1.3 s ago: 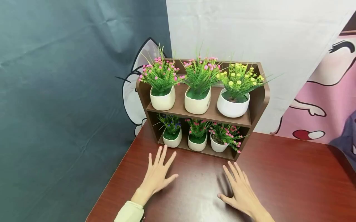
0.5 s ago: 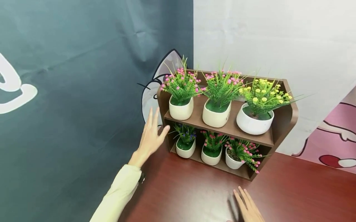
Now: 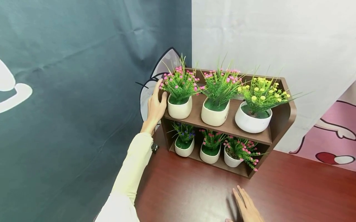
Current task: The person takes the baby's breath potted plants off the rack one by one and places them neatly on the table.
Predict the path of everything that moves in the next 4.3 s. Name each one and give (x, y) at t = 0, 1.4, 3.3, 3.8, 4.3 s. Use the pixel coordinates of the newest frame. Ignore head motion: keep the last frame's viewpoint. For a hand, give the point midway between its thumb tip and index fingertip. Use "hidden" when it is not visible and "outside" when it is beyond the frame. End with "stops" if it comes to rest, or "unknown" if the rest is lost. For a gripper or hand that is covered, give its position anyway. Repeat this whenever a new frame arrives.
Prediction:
pink baby's breath in cream pot: (180, 96) (180, 96) (201, 145) (239, 173) (274, 199)
right hand: (230, 206) (188, 134) (200, 156) unknown

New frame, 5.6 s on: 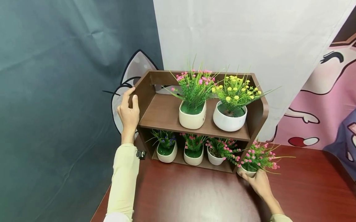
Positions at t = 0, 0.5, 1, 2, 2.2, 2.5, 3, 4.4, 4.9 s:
pink baby's breath with tall grass in cream pot: (194, 103) (194, 103) (194, 103) (194, 103) (194, 103) (194, 103) (191, 103) (211, 180) (255, 186)
right hand: (246, 175) (245, 172) (251, 170) (202, 148) (194, 125) (192, 116) (191, 113) (214, 195) unknown

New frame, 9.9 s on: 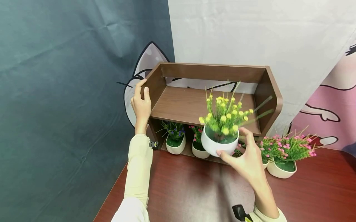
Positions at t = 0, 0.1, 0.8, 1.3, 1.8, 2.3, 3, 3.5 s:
yellow baby's breath in round white pot: hidden (221, 137) (260, 180) (295, 191) (326, 182) (322, 167) (316, 166) (316, 166)

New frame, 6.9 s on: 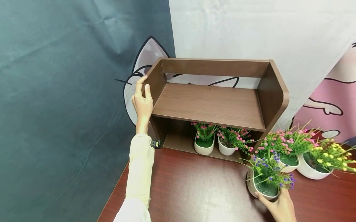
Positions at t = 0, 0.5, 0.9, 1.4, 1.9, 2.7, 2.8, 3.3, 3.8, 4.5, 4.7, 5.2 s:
deep pink baby's breath in cream pot: (205, 138) (205, 138) (205, 138) (205, 138) (205, 138) (205, 138) (205, 138) (205, 138) (204, 138) (203, 140) (203, 141) (204, 146)

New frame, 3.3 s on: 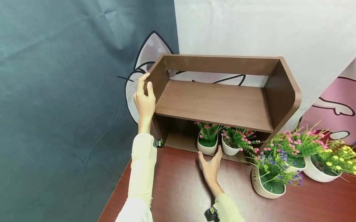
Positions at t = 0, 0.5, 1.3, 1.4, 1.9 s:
deep pink baby's breath in cream pot: (208, 138) (208, 138) (207, 141) (207, 142) (208, 146)

